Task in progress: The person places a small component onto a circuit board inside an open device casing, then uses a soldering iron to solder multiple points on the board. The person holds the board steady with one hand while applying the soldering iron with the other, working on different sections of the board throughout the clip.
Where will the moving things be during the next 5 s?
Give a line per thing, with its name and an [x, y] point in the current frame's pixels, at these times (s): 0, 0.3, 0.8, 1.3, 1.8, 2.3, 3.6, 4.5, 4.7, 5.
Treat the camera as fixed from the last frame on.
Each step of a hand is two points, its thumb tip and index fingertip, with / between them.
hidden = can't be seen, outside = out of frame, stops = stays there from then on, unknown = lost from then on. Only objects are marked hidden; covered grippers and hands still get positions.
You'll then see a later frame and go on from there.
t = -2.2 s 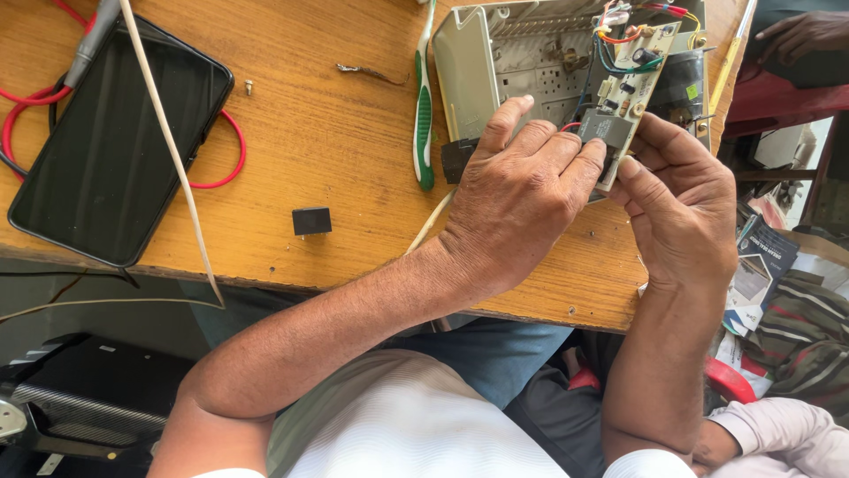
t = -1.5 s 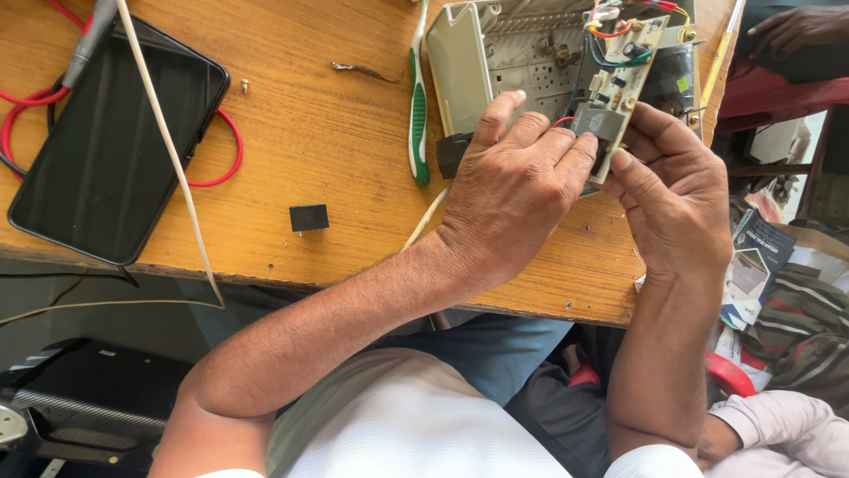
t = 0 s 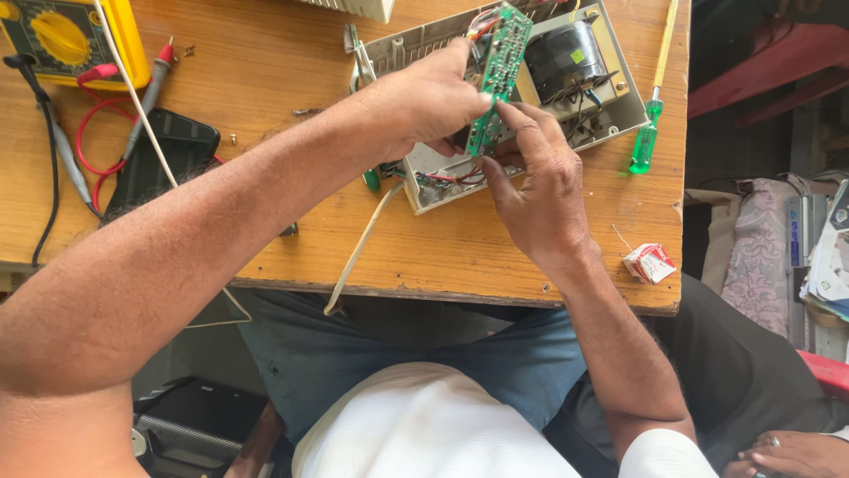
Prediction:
green circuit board: [499, 77] [489, 79] [490, 77] [497, 80] [487, 61] [488, 60] [486, 65] [471, 74] stops
small red and white solder wire box: [650, 264] [650, 264] [650, 264] [650, 264] [640, 258] [570, 83] [515, 81] [508, 111] [500, 135] [500, 138]
left hand: [489, 98]/[480, 55] [473, 107]/[492, 74] [480, 99]/[500, 93] [469, 103]/[490, 92] [456, 85]/[484, 48] [458, 87]/outside [466, 83]/[527, 58] [465, 81]/[509, 53] [467, 78]/[505, 55] [467, 78]/[515, 73]
right hand: [484, 163]/[498, 101] [485, 158]/[505, 98] [491, 156]/[490, 135] [555, 168]/[566, 142] [613, 256]/[641, 225] [558, 104]/[576, 47] [533, 90]/[539, 57] [522, 118]/[520, 85] [513, 145]/[501, 114] [506, 140]/[498, 116]

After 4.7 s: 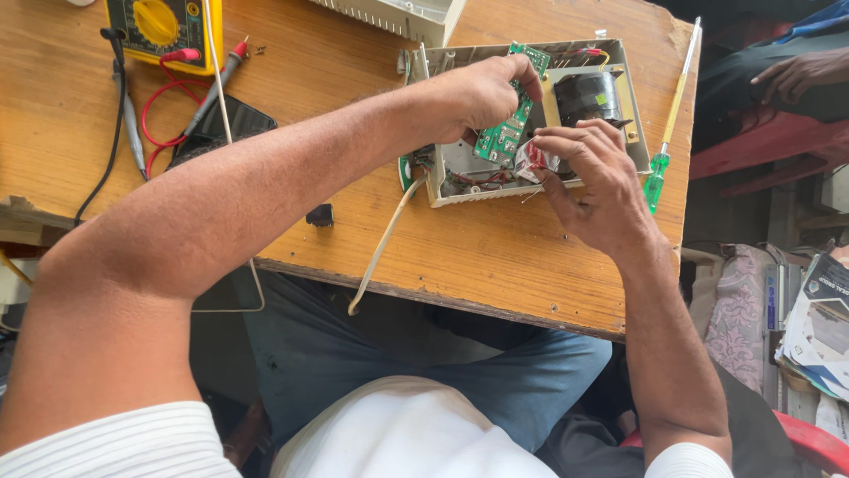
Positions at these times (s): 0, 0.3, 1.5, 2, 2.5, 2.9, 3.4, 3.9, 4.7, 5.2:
small red and white solder wire box: [537, 159] [536, 163] [578, 166] [577, 165] [576, 165] [574, 165] stops
yellow soldering iron: outside outside outside outside outside outside outside outside outside [612, 141]
left hand: [503, 111]/[539, 96] [503, 111]/[545, 113] [494, 118]/[524, 135] [491, 118]/[517, 134] [489, 114]/[513, 136] [489, 116]/[509, 138] [494, 89]/[510, 99] outside [97, 191]/[70, 155] [449, 124]/[448, 127]
right hand: [541, 173]/[536, 143] [536, 168]/[533, 145] [569, 182]/[575, 160] [568, 187]/[575, 157] [566, 195]/[575, 154] [561, 196]/[573, 152] [568, 202]/[577, 159] [281, 215]/[252, 197] [73, 145]/[0, 97] [561, 160]/[577, 149]

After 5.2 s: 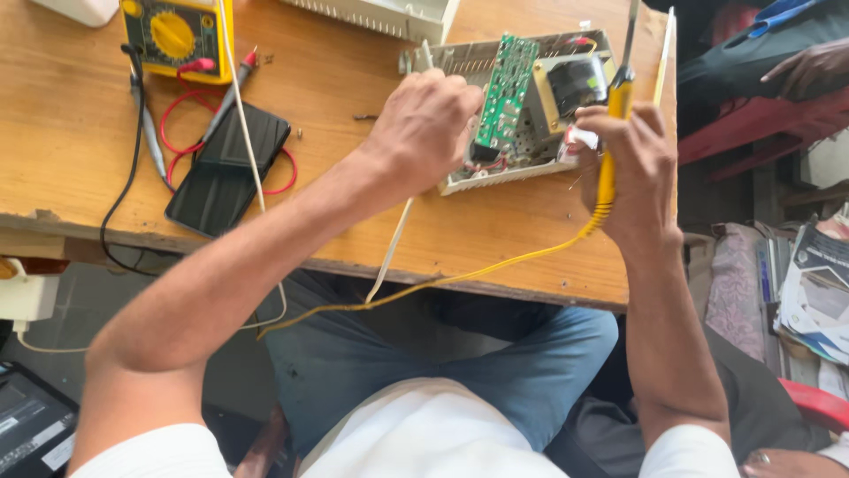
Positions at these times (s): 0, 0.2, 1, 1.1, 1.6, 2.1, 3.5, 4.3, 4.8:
green circuit board: [504, 93] [504, 93] [526, 102] [529, 105] [518, 104] [524, 116] [544, 106] [545, 106] [537, 90]
small black relay: [483, 153] [483, 153] [483, 153] [483, 153] [482, 161] hidden hidden [512, 152] hidden
yellow soldering iron: [618, 113] [603, 122] [573, 97] [570, 87] [557, 65] [559, 64] [590, 59] [581, 63] [588, 72]
left hand: [459, 118]/[457, 121] [448, 103]/[449, 99] [496, 125]/[488, 121] [490, 128]/[492, 117] [485, 165]/[481, 145] [484, 183]/[489, 159] [514, 145]/[507, 156] [530, 165]/[530, 138] [529, 171]/[518, 118]
right hand: [567, 141]/[582, 129] [540, 170]/[572, 135] [506, 168]/[542, 114] [505, 175]/[542, 105] [508, 179]/[532, 83] [506, 186]/[533, 79] [520, 187]/[566, 83] [528, 177]/[563, 90] [527, 163]/[577, 96]

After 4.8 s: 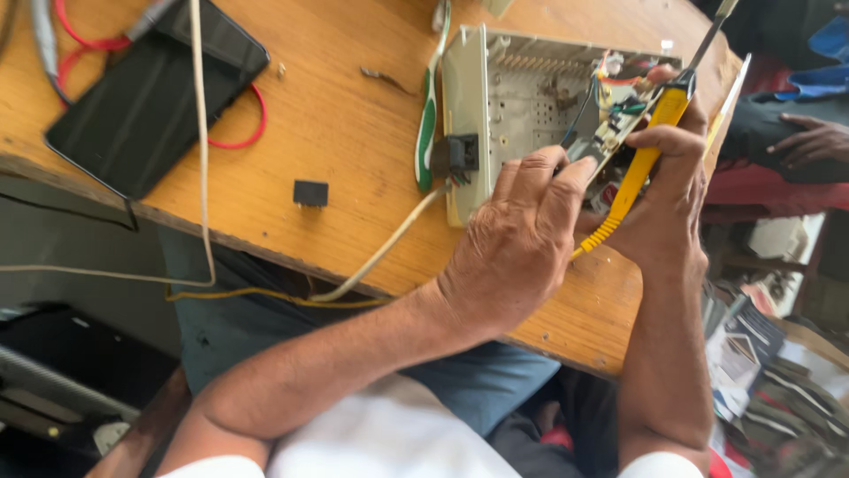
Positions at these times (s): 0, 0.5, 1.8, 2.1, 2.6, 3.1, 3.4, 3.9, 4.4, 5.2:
green circuit board: [618, 126] [621, 150] [641, 137] [636, 140] [642, 139] [641, 140] [639, 139] [635, 138] [612, 141] [598, 137]
yellow soldering iron: [669, 112] [692, 123] [692, 131] [694, 131] [696, 127] [697, 124] [694, 125] [689, 122] [664, 114] [753, 139]
left hand: [564, 218]/[582, 155] [546, 156]/[560, 113] [577, 197]/[580, 184] [576, 193]/[577, 181] [576, 206]/[582, 174] [578, 195]/[590, 162] [574, 203]/[585, 167] [576, 184]/[587, 157] [576, 176]/[558, 160] [539, 171]/[625, 80]
right hand: [552, 191]/[645, 137] [553, 209]/[665, 144] [563, 218]/[667, 155] [564, 211]/[666, 156] [561, 217]/[670, 153] [559, 219]/[671, 152] [557, 218]/[667, 155] [553, 216]/[664, 146] [540, 195]/[638, 133] [667, 181]/[727, 147]

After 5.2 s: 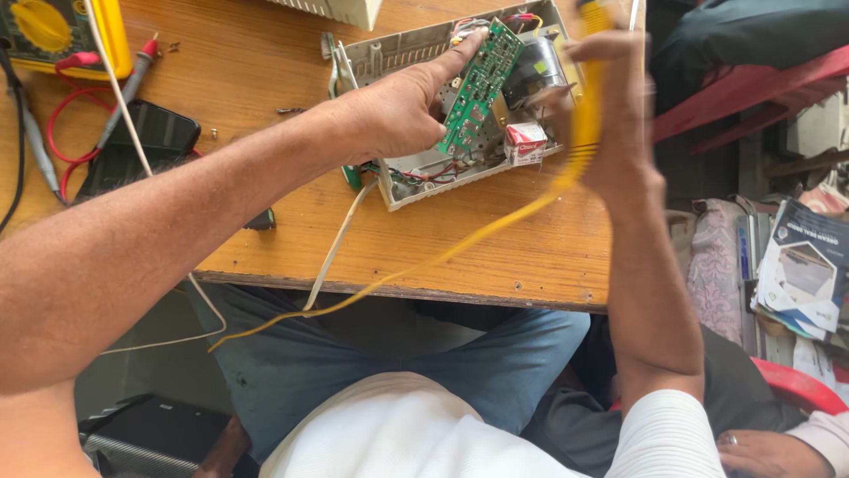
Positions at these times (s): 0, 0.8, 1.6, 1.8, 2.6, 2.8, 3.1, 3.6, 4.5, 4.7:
small red and white solder wire box: [525, 141] [531, 138] [603, 46] [577, 51] [582, 52] [588, 51] [543, 51] [532, 57] [521, 72] [521, 72]
yellow soldering iron: [593, 33] [583, 110] [668, 29] [633, 30] [637, 25] [642, 18] [591, 13] [572, 22] [630, 115] [553, 231]
left hand: [442, 134]/[480, 31] [422, 143]/[490, 47] [426, 139]/[496, 34] [425, 141]/[485, 44] [430, 138]/[489, 38] [425, 137]/[482, 44] [430, 137]/[489, 37] [434, 139]/[491, 38] [421, 130]/[494, 50] [421, 130]/[498, 49]
right hand: [541, 98]/[579, 49] [519, 163]/[552, 127] [589, 65]/[625, 44] [571, 67]/[598, 54] [587, 60]/[611, 34] [584, 67]/[614, 38] [544, 67]/[562, 44] [546, 86]/[540, 27] [578, 147]/[603, 109] [540, 265]/[561, 219]

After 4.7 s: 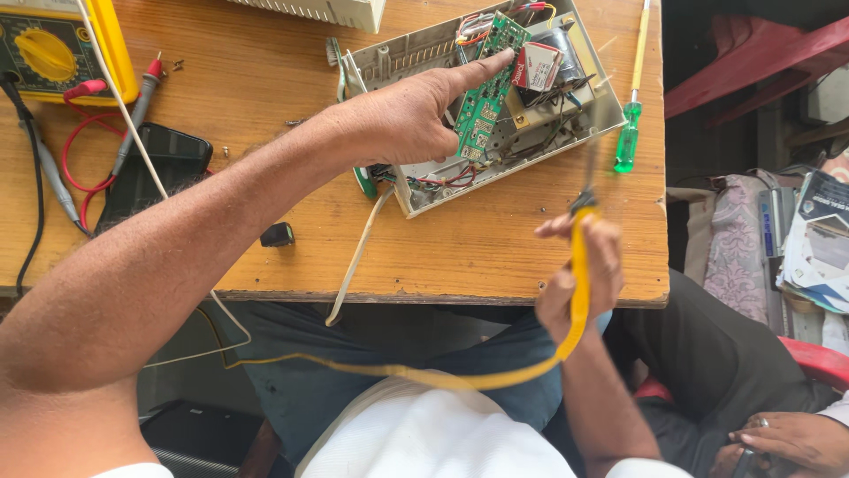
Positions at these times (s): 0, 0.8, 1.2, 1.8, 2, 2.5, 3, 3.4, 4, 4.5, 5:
yellow soldering iron: [582, 232] [543, 271] [566, 282] [568, 266] [541, 273] [530, 269] [529, 264] [526, 265] [532, 271] [564, 250] [568, 235]
left hand: [438, 135]/[514, 46] [436, 142]/[510, 50] [438, 141]/[511, 49] [433, 141]/[506, 53] [438, 139]/[517, 47] [440, 144]/[510, 52] [441, 143]/[514, 52] [440, 141]/[515, 48] [443, 144]/[511, 53] [457, 149]/[517, 48] [445, 143]/[517, 48]
right hand: [571, 268]/[590, 219] [537, 271]/[537, 258] [555, 285]/[561, 271] [549, 269]/[570, 262] [525, 267]/[534, 271] [510, 266]/[510, 269] [507, 262]/[505, 263] [505, 263]/[502, 264] [513, 268]/[513, 275] [560, 255]/[567, 242] [581, 238]/[576, 226]

